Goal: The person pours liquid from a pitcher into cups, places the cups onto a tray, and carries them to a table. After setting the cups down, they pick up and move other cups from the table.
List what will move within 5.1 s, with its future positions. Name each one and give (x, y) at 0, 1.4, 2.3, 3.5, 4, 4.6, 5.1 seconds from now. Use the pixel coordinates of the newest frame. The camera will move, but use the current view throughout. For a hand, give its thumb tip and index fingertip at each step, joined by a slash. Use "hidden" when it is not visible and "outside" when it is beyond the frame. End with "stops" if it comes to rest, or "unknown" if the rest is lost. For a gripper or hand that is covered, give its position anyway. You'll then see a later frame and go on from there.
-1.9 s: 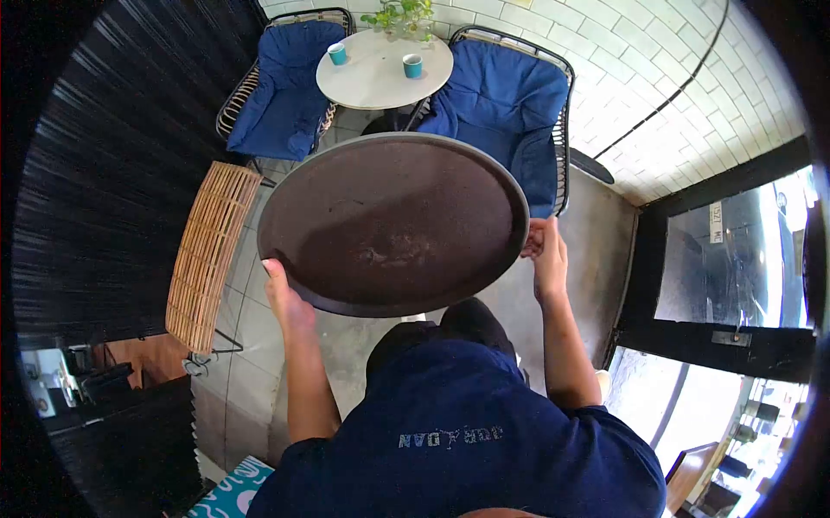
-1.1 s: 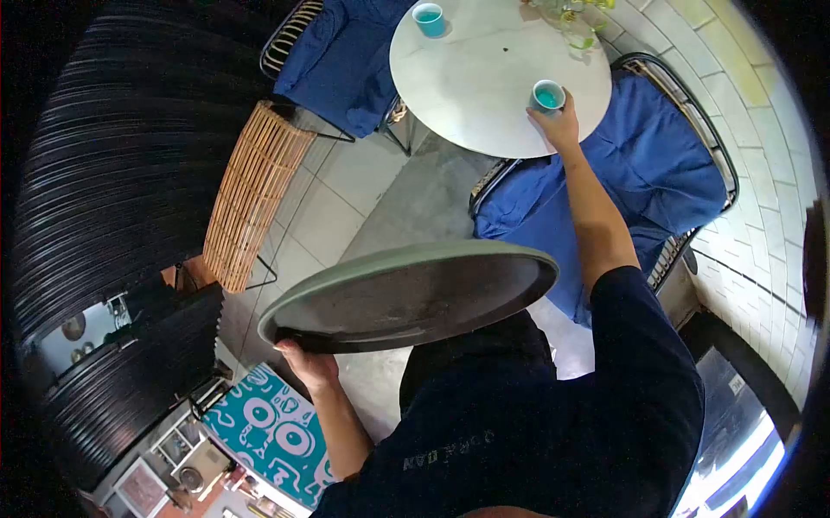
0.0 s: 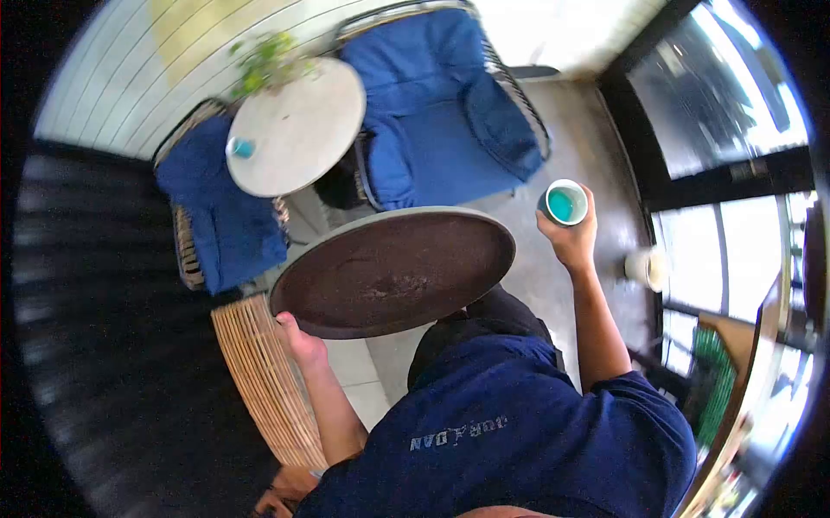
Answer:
round brown serving tray: (393, 273) (700, 328) (704, 332) (520, 364) (435, 316) (312, 291) (234, 287)
teal paper cup: (564, 203) (739, 328) (743, 294) (667, 370) (434, 295) (254, 263) (212, 252)
left hand: (278, 312)/(279, 285) (706, 282)/(687, 272) (708, 336)/(686, 324) (476, 427)/(485, 406) (402, 395)/(407, 371) (297, 363)/(299, 342) (221, 342)/(225, 325)
right hand: (541, 208)/(568, 182) (726, 318)/(729, 320) (741, 286)/(728, 284) (632, 341)/(648, 296) (428, 302)/(415, 246) (277, 278)/(251, 227) (218, 274)/(192, 226)

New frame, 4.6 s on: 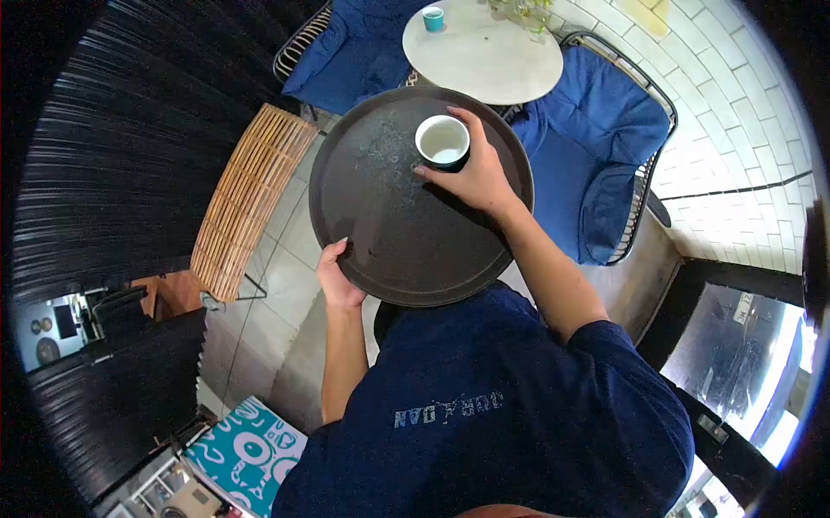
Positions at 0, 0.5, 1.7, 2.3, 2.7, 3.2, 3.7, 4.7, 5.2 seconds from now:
round brown serving tray: (420, 197) (338, 113) (333, 54) (351, 86) (323, 140) (333, 138) (354, 139) (386, 144) (397, 142)
teal paper cup: (442, 144) (371, 74) (349, 42) (388, 74) (347, 141) (357, 135) (369, 143) (412, 133) (427, 122)
teal paper cup: (433, 19) (433, 19) (441, 19) (487, 169) (345, 270) (295, 270) (317, 281) (450, 339) (480, 367)
left hand: (341, 237)/(360, 221) (271, 143)/(289, 133) (270, 77)/(281, 74) (284, 82)/(304, 79) (292, 107)/(305, 112) (319, 88)/(326, 99) (345, 87)/(353, 97) (342, 105)/(354, 113) (342, 108)/(353, 116)
right hand: (426, 167)/(454, 106) (357, 94)/(382, 32) (425, 19)/(445, 17) (469, 154)/(507, 167) (343, 250)/(360, 277) (301, 249)/(304, 282) (323, 260)/(323, 293) (460, 340)/(466, 338) (492, 377)/(498, 370)

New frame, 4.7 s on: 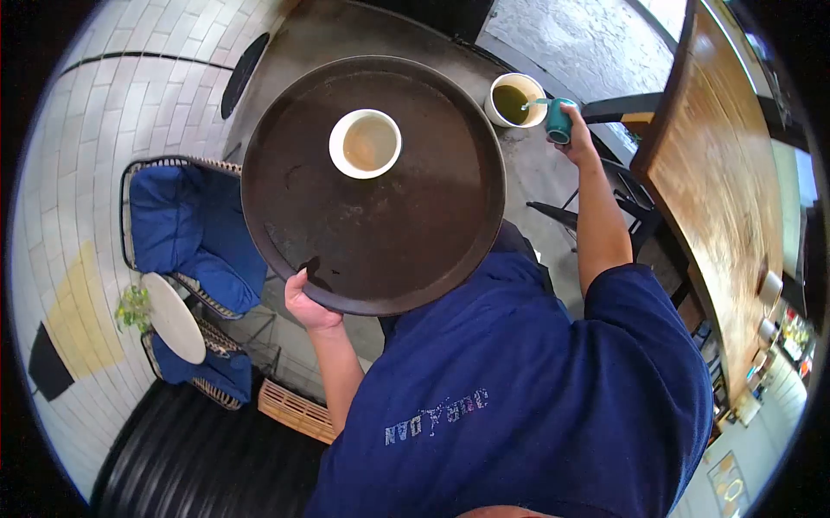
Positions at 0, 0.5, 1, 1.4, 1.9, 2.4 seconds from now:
round brown serving tray: (373, 185) (367, 179) (344, 171) (346, 165) (336, 167) (310, 186)
teal paper cup: (366, 144) (346, 138) (330, 106) (341, 89) (328, 95) (297, 114)
teal paper cup: (560, 120) (568, 105) (544, 112) (355, 199) (306, 214) (294, 228)
left hand: (299, 274)/(314, 250) (304, 272)/(321, 249) (285, 275)/(300, 250) (291, 256)/(303, 230) (283, 265)/(296, 239) (267, 278)/(278, 253)
right hand: (563, 102)/(553, 111) (577, 86)/(565, 93) (528, 109)/(564, 85) (346, 233)/(328, 155) (314, 247)/(286, 177) (359, 120)/(366, 86)

